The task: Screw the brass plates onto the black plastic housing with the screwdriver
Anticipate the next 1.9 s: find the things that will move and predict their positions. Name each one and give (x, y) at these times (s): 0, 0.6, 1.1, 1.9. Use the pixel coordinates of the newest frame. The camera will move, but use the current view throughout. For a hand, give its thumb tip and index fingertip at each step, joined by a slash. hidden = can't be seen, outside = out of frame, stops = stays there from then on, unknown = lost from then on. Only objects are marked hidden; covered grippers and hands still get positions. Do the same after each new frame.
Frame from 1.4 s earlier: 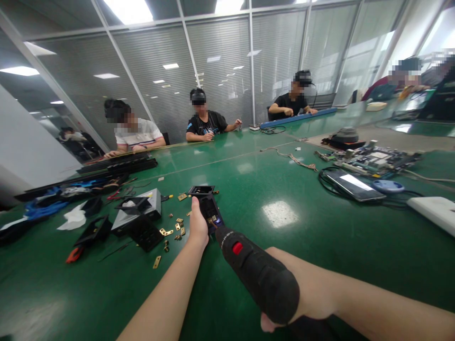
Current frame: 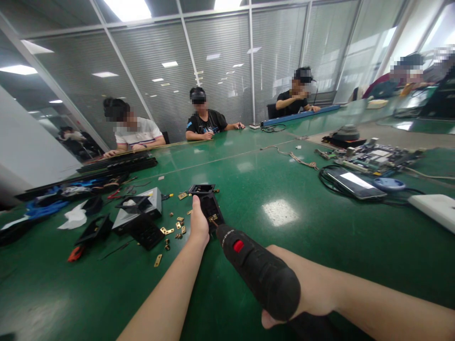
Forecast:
right hand: outside/(270, 307) outside/(266, 310) outside/(272, 311) outside/(268, 323)

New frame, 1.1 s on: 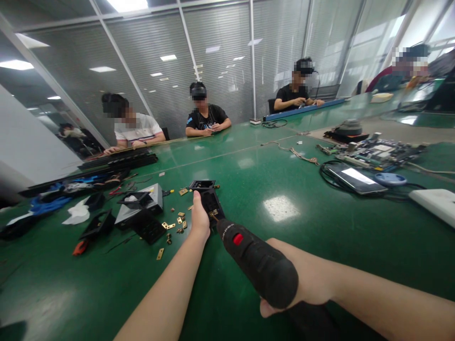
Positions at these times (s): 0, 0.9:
right hand: outside/(271, 301) outside/(266, 313)

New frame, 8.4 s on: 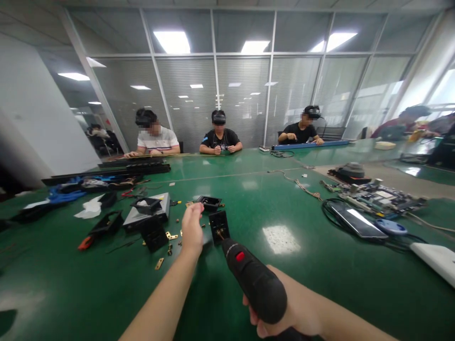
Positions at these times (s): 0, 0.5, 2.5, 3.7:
right hand: outside/(252, 313) outside/(247, 312) (232, 309)/(226, 290) outside/(247, 312)

